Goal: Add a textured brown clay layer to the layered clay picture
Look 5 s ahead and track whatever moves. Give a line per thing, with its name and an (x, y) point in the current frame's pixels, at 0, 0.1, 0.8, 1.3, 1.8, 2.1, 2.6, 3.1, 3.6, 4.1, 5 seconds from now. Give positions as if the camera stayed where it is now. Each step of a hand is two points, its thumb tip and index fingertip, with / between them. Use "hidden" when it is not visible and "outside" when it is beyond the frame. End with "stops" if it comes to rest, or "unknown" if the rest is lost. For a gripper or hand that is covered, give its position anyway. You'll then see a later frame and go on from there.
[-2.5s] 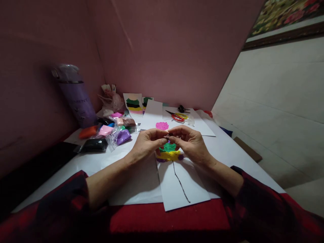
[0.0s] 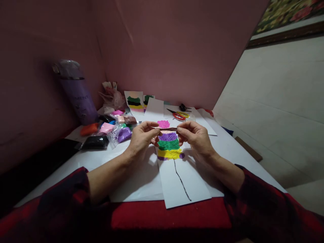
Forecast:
small piece of brown clay: (169, 129) (169, 128) (171, 133) (168, 133) (169, 135) (170, 135) (169, 135) (168, 136) (168, 129) (168, 133) (169, 136)
left hand: (163, 130)/(159, 127) (164, 129)/(161, 128) (175, 140)/(171, 134) (168, 133)/(165, 134) (175, 139)/(172, 135) (174, 136)/(171, 136) (175, 135)/(169, 136) (172, 135)/(167, 135) (162, 130)/(160, 128) (172, 135)/(170, 131) (169, 138)/(166, 136)
right hand: (176, 128)/(178, 129) (176, 126)/(177, 128) (173, 132)/(174, 131) (172, 134)/(172, 133) (168, 136)/(177, 137) (171, 135)/(173, 136) (168, 137)/(170, 137) (169, 137)/(171, 137) (175, 128)/(178, 129) (169, 138)/(171, 133) (170, 138)/(172, 138)

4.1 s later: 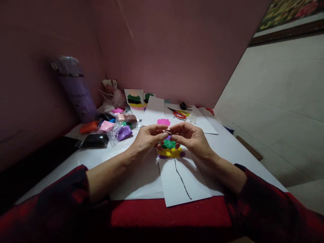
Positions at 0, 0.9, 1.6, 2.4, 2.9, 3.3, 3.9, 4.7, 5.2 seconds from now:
left hand: (173, 134)/(170, 129) (169, 136)/(166, 135) (171, 133)/(170, 129) (174, 130)/(170, 137) (170, 136)/(168, 136) (168, 131)/(167, 130) (175, 136)/(171, 134) (164, 128)/(164, 128) (174, 136)/(172, 134)
right hand: (170, 136)/(172, 131) (170, 136)/(172, 136) (174, 127)/(175, 129) (169, 135)/(171, 133) (170, 136)/(170, 136) (172, 130)/(174, 129) (168, 135)/(170, 133) (175, 126)/(177, 129) (170, 132)/(170, 133)

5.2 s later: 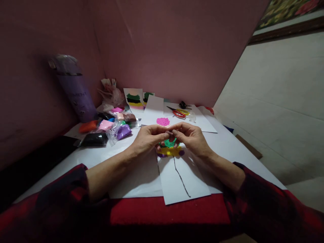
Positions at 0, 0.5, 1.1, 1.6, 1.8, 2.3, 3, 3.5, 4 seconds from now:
left hand: (173, 135)/(171, 133) (168, 134)/(167, 134) (171, 132)/(169, 129) (172, 134)/(171, 134) (170, 135)/(167, 135) (164, 127)/(163, 126) (172, 133)/(169, 134) (164, 125)/(162, 124) (172, 132)/(168, 132)
right hand: (169, 130)/(169, 131) (169, 134)/(172, 134) (170, 127)/(172, 130) (168, 133)/(171, 133) (167, 135)/(170, 134) (172, 125)/(174, 127) (167, 133)/(169, 132) (174, 124)/(176, 127) (167, 133)/(169, 130)

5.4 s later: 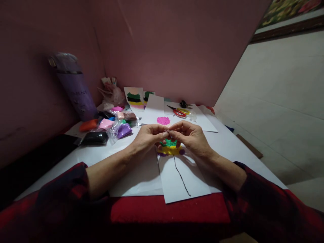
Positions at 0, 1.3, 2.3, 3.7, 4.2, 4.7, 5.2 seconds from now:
left hand: (173, 134)/(172, 132) (174, 133)/(168, 136) (172, 130)/(164, 128) (171, 132)/(169, 133) (173, 131)/(170, 126) (173, 134)/(167, 133) (166, 130)/(162, 130)
right hand: (168, 132)/(170, 131) (166, 133)/(169, 132) (171, 128)/(170, 130) (168, 132)/(169, 131) (170, 127)/(175, 130) (167, 132)/(169, 131) (174, 128)/(175, 129)

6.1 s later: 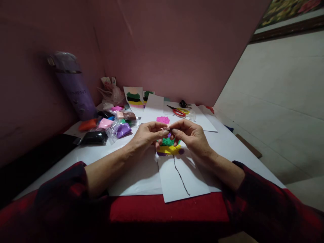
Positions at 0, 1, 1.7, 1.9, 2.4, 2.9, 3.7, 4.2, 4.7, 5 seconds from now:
left hand: (171, 132)/(168, 128) (162, 126)/(160, 125) (171, 131)/(167, 130) (172, 133)/(169, 130) (164, 125)/(163, 126) (172, 132)/(169, 131) (171, 130)/(169, 127) (173, 135)/(170, 127) (172, 142)/(168, 131) (172, 133)/(168, 131)
right hand: (171, 130)/(171, 129) (175, 127)/(178, 128) (167, 131)/(168, 129) (168, 130)/(170, 130) (175, 124)/(177, 126) (167, 130)/(169, 129) (169, 128)/(170, 128) (167, 129)/(172, 131) (168, 132)/(171, 132) (168, 130)/(170, 129)

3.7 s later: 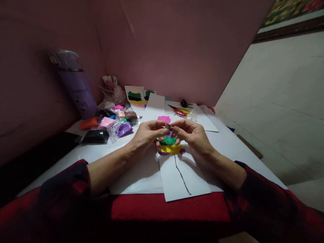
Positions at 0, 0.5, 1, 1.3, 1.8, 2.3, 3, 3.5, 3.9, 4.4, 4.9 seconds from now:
left hand: (173, 129)/(170, 126) (175, 134)/(172, 126) (173, 142)/(170, 130) (173, 132)/(169, 130) (171, 128)/(168, 131) (172, 130)/(168, 130) (171, 129)/(168, 127) (171, 128)/(168, 130) (172, 127)/(168, 132) (172, 130)/(169, 129) (170, 133)/(168, 132)
right hand: (171, 127)/(171, 127) (169, 128)/(174, 130) (169, 131)/(172, 131) (170, 129)/(172, 128) (169, 133)/(170, 129) (169, 134)/(169, 131) (172, 126)/(175, 126) (170, 129)/(170, 128) (168, 134)/(171, 131) (168, 132)/(170, 127) (169, 136)/(168, 134)

